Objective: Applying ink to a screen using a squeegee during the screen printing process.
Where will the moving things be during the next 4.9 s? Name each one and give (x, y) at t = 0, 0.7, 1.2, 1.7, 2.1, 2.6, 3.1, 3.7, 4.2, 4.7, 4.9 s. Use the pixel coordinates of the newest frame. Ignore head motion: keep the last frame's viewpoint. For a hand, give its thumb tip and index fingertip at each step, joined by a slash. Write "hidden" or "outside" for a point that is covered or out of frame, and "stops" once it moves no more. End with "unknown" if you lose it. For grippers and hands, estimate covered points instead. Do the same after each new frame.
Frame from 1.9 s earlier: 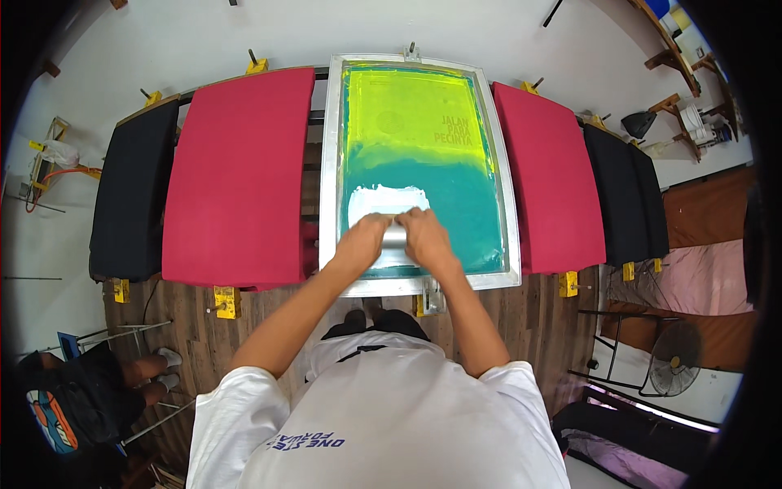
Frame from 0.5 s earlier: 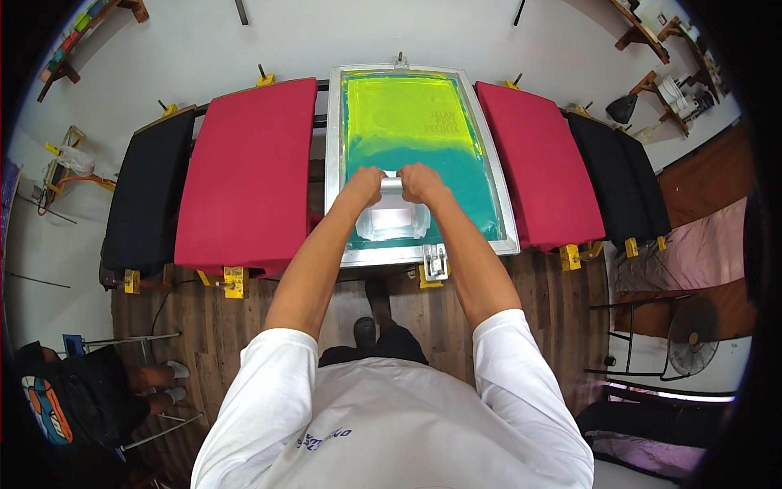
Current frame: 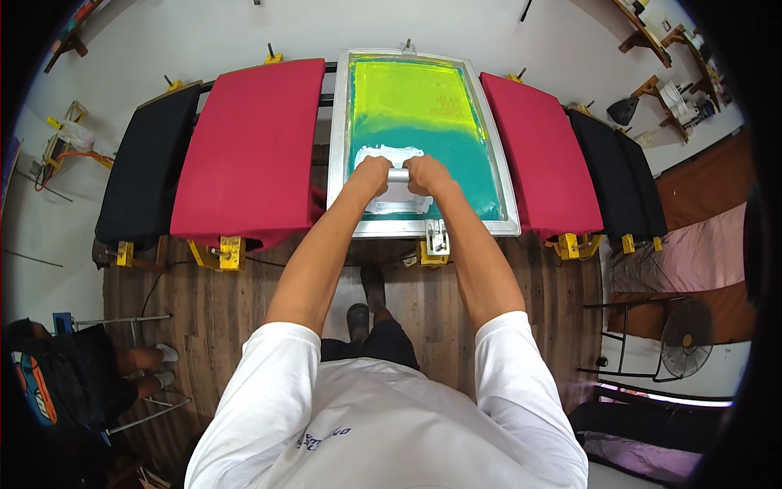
metal squeegee with yellow blade: (398, 177) (399, 199) (395, 215) stops
left hand: (377, 181)/(388, 175) (377, 201)/(388, 194) (382, 230)/(390, 208) (382, 237)/(390, 211) (380, 250)/(353, 209) (326, 212)/(311, 216) (316, 205)/(319, 219) (314, 203)/(315, 221) stops
right hand: (415, 186)/(406, 175) (414, 206)/(408, 196) (414, 233)/(406, 210) (413, 238)/(403, 212) (445, 267)/(451, 237) (432, 264)/(431, 277) stops

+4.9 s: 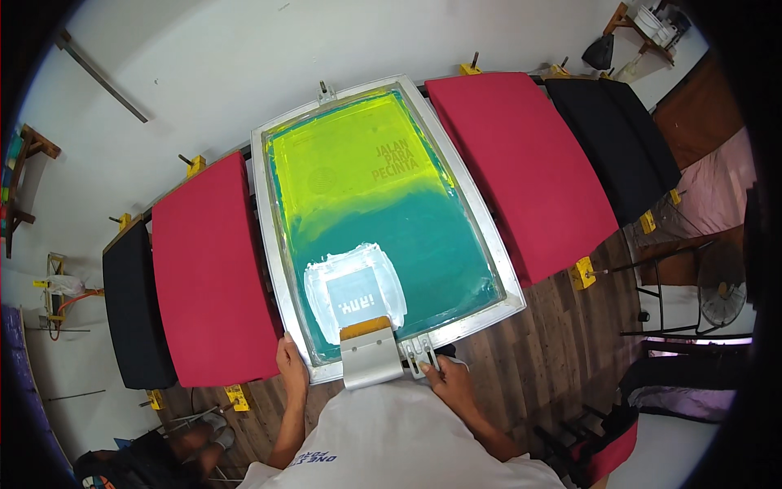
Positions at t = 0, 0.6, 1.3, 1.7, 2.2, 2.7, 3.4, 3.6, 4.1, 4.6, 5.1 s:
metal squeegee with yellow blade: (369, 352) (369, 352) (369, 352) (369, 352) (369, 352) (369, 352) (369, 352) (370, 346) (364, 324) (365, 340) (358, 307)
left hand: (286, 336)/(296, 348) (287, 333)/(296, 346) (288, 332)/(298, 338) (287, 332)/(298, 340) (287, 331)/(300, 337) (283, 330)/(298, 327) (338, 356)/(306, 328) (368, 374)/(367, 335) (345, 331)/(356, 318) (356, 347)/(365, 323) (345, 314)/(356, 294)
right hand: (423, 365)/(434, 372) (422, 363)/(435, 371) (423, 362)/(437, 369) (423, 362)/(435, 369) (422, 362)/(436, 369) (422, 361)/(432, 367) (401, 371)/(405, 334) (397, 357)/(378, 328) (385, 319)/(374, 311) (396, 339)/(377, 324) (382, 305)/(371, 290)

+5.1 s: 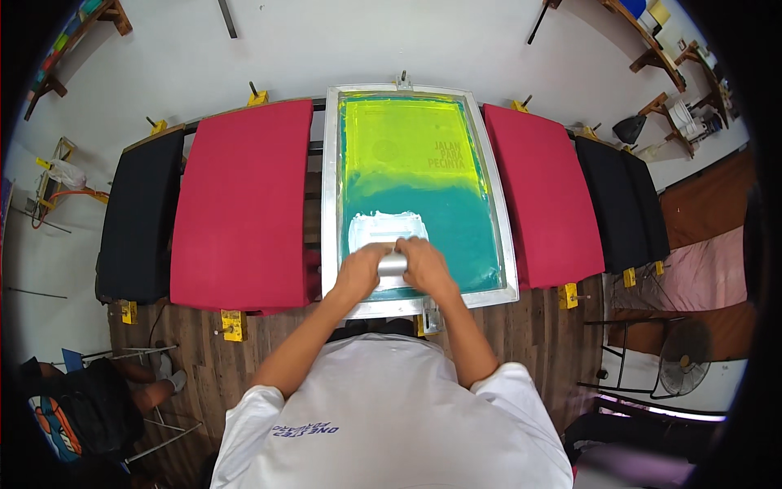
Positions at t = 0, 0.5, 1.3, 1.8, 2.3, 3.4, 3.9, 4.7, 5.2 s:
metal squeegee with yellow blade: (392, 262) (392, 242) (388, 227) (393, 257) (395, 290) (386, 269) (386, 251) (390, 274) (389, 260)
left hand: (374, 267)/(389, 252) (373, 253)/(389, 235) (369, 232)/(383, 221) (373, 263)/(385, 245) (375, 296)/(388, 281) (366, 282)/(382, 260) (362, 259)/(382, 239) (367, 285)/(387, 263) (369, 267)/(387, 249)
right hand: (407, 269)/(402, 253) (408, 249)/(401, 235) (406, 229)/(396, 219) (409, 257)/(401, 245) (415, 296)/(405, 280) (406, 283)/(388, 260) (406, 255)/(394, 243) (411, 278)/(396, 264) (411, 268)/(398, 251)

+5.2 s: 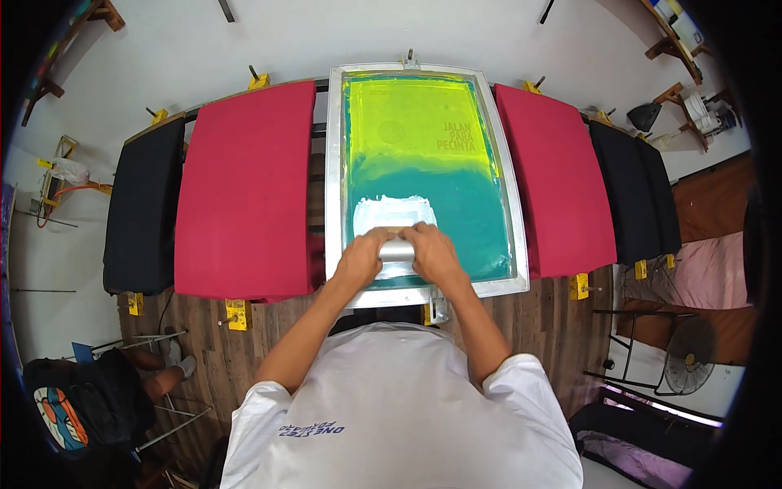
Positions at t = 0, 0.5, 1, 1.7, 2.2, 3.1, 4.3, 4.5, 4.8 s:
metal squeegee with yellow blade: (396, 247) (392, 218) (397, 246) (397, 226) (402, 262) (396, 222) (400, 276) (408, 287) (403, 287)
left hand: (375, 253)/(394, 235) (372, 224)/(387, 212) (376, 252)/(393, 233) (378, 233)/(394, 218) (379, 264)/(397, 248) (375, 230)/(390, 216) (396, 304)/(394, 264) (406, 319)/(385, 267) (342, 290)/(328, 269)
right hand: (419, 255)/(405, 236) (413, 222)/(399, 211) (416, 248)/(407, 234) (419, 233)/(407, 221) (424, 265)/(409, 248) (417, 227)/(404, 214) (414, 301)/(407, 263) (434, 317)/(438, 281) (500, 309)/(507, 291)

